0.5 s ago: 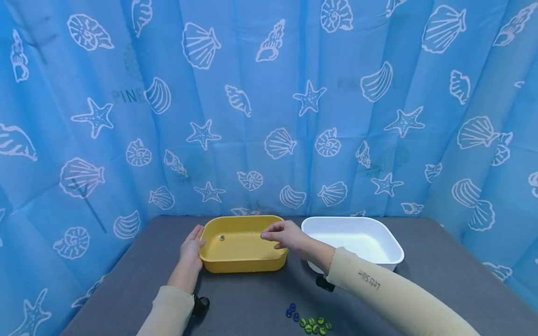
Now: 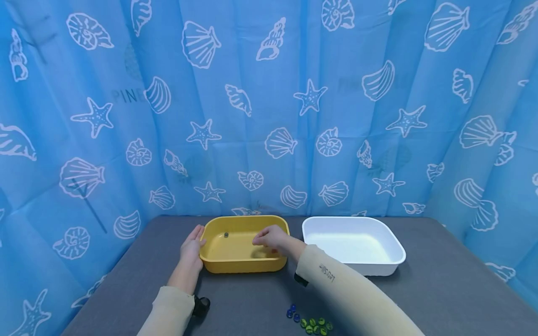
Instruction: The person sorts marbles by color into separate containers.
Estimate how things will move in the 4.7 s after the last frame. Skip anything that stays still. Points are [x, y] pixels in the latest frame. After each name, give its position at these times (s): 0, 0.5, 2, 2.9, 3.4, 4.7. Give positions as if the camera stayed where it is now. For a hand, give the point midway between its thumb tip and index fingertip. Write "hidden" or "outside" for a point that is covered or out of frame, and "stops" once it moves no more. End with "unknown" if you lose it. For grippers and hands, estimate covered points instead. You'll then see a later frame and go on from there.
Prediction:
blue glass marble: [293, 307] [293, 307] [293, 307] [293, 307] [294, 307] [282, 279]
right hand: [258, 243] [255, 252] [290, 286] [299, 304] [299, 305] [286, 279]

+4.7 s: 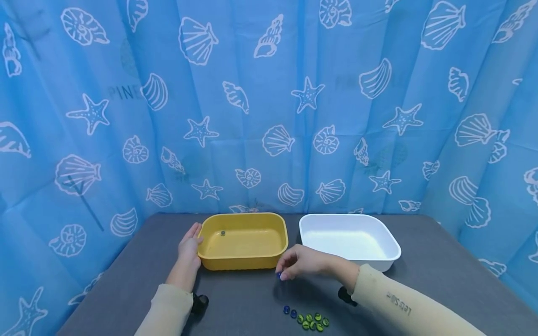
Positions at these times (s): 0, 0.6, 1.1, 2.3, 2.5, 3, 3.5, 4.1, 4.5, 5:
blue glass marble: [279, 275] [254, 238] [250, 249] hidden hidden hidden hidden hidden hidden hidden
right hand: [283, 276] [259, 241] [255, 249] [267, 262] [277, 280] [288, 304] stops

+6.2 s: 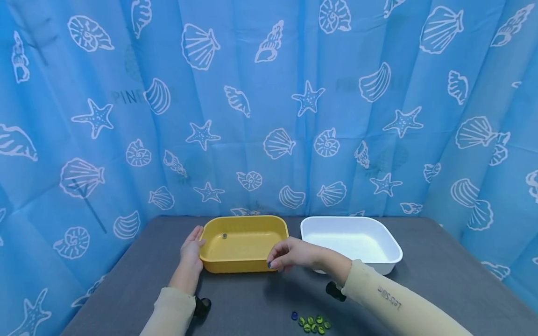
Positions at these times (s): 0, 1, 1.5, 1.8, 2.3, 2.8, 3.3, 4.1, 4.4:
blue glass marble: [270, 265] [255, 244] [255, 250] [255, 250] [255, 250] hidden hidden hidden hidden
right hand: [274, 265] [259, 244] [259, 249] [259, 236] [266, 237] [278, 260] [295, 309] [298, 314] [298, 313]

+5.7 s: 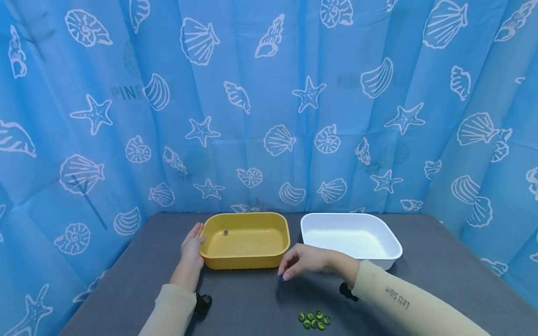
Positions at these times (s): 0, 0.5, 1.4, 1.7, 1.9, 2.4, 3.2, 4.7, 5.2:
blue glass marble: [281, 277] [271, 241] [255, 234] [256, 241] [257, 245] [254, 246] [254, 246] hidden hidden
right hand: [286, 277] [275, 243] [260, 236] [261, 241] [261, 244] [265, 227] [305, 219] [398, 222] [401, 227]

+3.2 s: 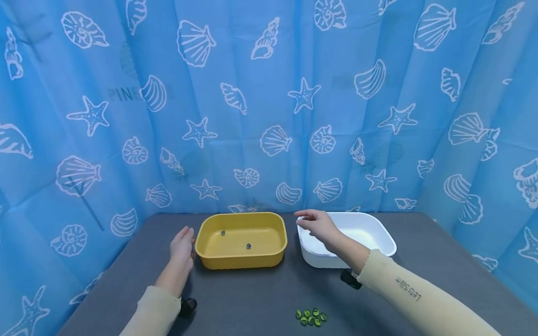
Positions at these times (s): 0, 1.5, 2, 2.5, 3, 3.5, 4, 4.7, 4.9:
green glass marble: [298, 315] [298, 315] [298, 315] [298, 315] [298, 315] [300, 313] [305, 291] [330, 240] [332, 237]
left hand: [193, 228] [232, 254] [260, 285] [280, 305] [300, 313] [307, 317] [313, 296] [338, 244] [340, 240]
right hand: [301, 218] [392, 220] [395, 225] [395, 226] unknown

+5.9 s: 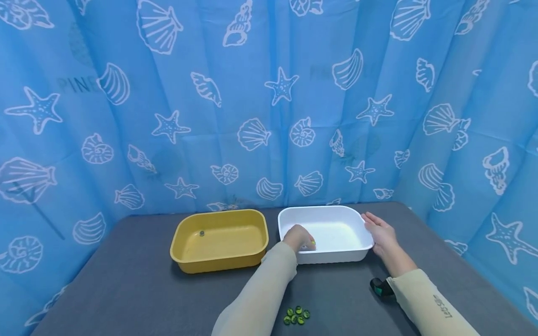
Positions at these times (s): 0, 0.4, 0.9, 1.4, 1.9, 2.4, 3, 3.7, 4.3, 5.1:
green glass marble: [290, 313] [290, 313] [290, 313] [290, 313] [290, 313] [293, 311] [292, 311] [291, 287] [295, 253] [305, 222]
left hand: [320, 247] [321, 244] [322, 231] [305, 264] [296, 307] [297, 310] [296, 311] [297, 288] [301, 255] [310, 224]

